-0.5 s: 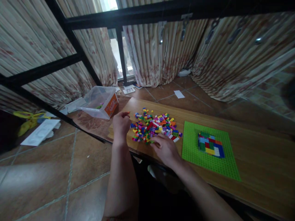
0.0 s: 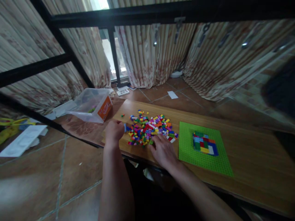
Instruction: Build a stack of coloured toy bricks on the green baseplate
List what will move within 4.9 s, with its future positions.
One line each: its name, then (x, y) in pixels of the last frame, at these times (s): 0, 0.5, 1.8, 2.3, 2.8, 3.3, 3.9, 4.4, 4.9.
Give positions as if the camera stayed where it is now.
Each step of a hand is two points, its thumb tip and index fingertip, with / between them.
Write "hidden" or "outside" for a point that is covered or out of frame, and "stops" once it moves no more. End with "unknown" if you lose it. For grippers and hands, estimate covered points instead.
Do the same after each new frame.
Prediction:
red toy brick: hidden hidden hidden (177, 124) (218, 129) (203, 135) (199, 134) stops
left hand: (122, 125)/(124, 126) (132, 119)/(130, 121) (144, 130)/(144, 129) (178, 130)/(177, 133) (196, 135)/(197, 134) (195, 132)/(198, 131) stops
right hand: (151, 145)/(151, 144) (153, 146)/(151, 143) (166, 135)/(164, 133) (180, 128)/(176, 128) (218, 131)/(211, 129) (206, 137)/(204, 137) (205, 136)/(204, 136) (206, 134)/(205, 135) (210, 131)/(208, 133)

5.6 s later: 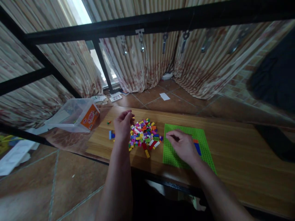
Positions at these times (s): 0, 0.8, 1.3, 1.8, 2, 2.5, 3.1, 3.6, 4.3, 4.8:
small teal toy brick: hidden hidden hidden hidden (135, 139) (195, 128) (188, 133) stops
left hand: (133, 112)/(132, 112) (122, 117)/(122, 115) (113, 118)/(112, 117) (114, 118)/(113, 116) (116, 117)/(115, 115) (159, 125)/(158, 125) (172, 133)/(175, 134) (170, 132)/(173, 134) (168, 133)/(171, 134) (165, 130)/(168, 131)
right hand: (168, 136)/(166, 138) (148, 149)/(147, 149) (137, 152)/(136, 152) (129, 148)/(129, 147) (136, 141)/(134, 139) (195, 130)/(192, 126) (188, 135)/(185, 132) (190, 134)/(184, 132) (190, 134)/(184, 133) (194, 129)/(190, 127)

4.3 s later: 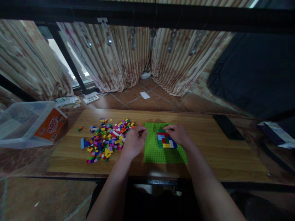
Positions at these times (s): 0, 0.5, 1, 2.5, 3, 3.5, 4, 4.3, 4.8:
left hand: (147, 132)/(150, 133) (144, 130)/(147, 130) (112, 117)/(113, 116) (59, 130)/(58, 129) (56, 133)/(54, 131) (57, 133)/(54, 132) (60, 132)/(55, 131) (62, 131)/(59, 130) (63, 130)/(60, 129)
right hand: (167, 130)/(163, 130) (170, 124)/(167, 123) (166, 120)/(164, 120) (114, 157)/(110, 159) (115, 156)/(115, 158) (116, 157)/(115, 160) (124, 146)/(121, 148) (134, 139)/(134, 140) (127, 140)/(126, 140)

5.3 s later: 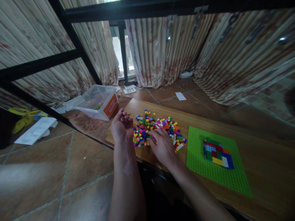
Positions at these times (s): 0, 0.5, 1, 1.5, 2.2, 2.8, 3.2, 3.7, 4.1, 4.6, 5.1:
round blue toy piece: hidden hidden (168, 131) (176, 138) (183, 152) stops
small yellow toy brick: hidden hidden hidden hidden hidden hidden (186, 131) (179, 130) (177, 131) hidden hidden
left hand: (124, 112)/(122, 110) (120, 112)/(118, 111) (160, 118)/(159, 120) (183, 135)/(181, 138) (177, 128)/(176, 130) (192, 134)/(186, 129) (191, 132)/(184, 128) (183, 132)/(178, 129) (182, 132)/(178, 128) (188, 133)/(186, 132) (184, 133)/(185, 132)
right hand: (149, 138)/(146, 134) (150, 135)/(145, 133) (170, 133)/(166, 130) (180, 134)/(177, 133) (185, 137)/(184, 136) (188, 131)/(183, 131) (192, 132)/(186, 131) (174, 139)/(172, 133) (178, 134)/(175, 131) (184, 131)/(181, 130) (183, 134)/(181, 131)

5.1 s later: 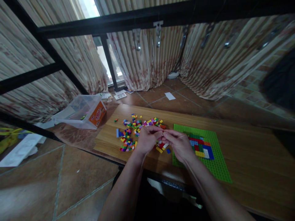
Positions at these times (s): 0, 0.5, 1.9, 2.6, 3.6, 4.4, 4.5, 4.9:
small pink toy brick: hidden (161, 131) (167, 128) (167, 127) hidden hidden hidden hidden
left hand: (165, 133)/(166, 132) (164, 132)/(164, 131) (170, 132)/(171, 128) (167, 127)/(167, 126) (168, 128)/(167, 132) (152, 129)/(152, 134) (152, 127)/(152, 132) (159, 131)/(159, 127)
right hand: (163, 134)/(162, 131) (161, 134)/(161, 131) (168, 132)/(168, 128) (170, 129)/(168, 125) (167, 129)/(166, 128) (160, 133)/(157, 133) (162, 133)/(157, 132) (158, 135)/(156, 131)

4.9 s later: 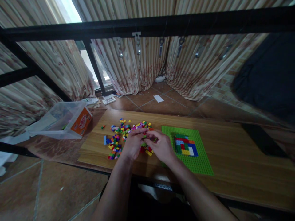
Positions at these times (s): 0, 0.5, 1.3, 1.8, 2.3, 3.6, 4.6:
left hand: (147, 135)/(147, 130) (153, 134)/(151, 134) (152, 132)/(149, 133) (137, 135)/(139, 134) (130, 134)/(132, 131) (122, 148)/(125, 147) (135, 131)/(136, 130)
right hand: (146, 139)/(145, 136) (151, 137)/(147, 134) (158, 134)/(156, 130) (159, 137)/(154, 135) (154, 139)/(149, 137) (136, 160)/(132, 157) (149, 124)/(147, 125)

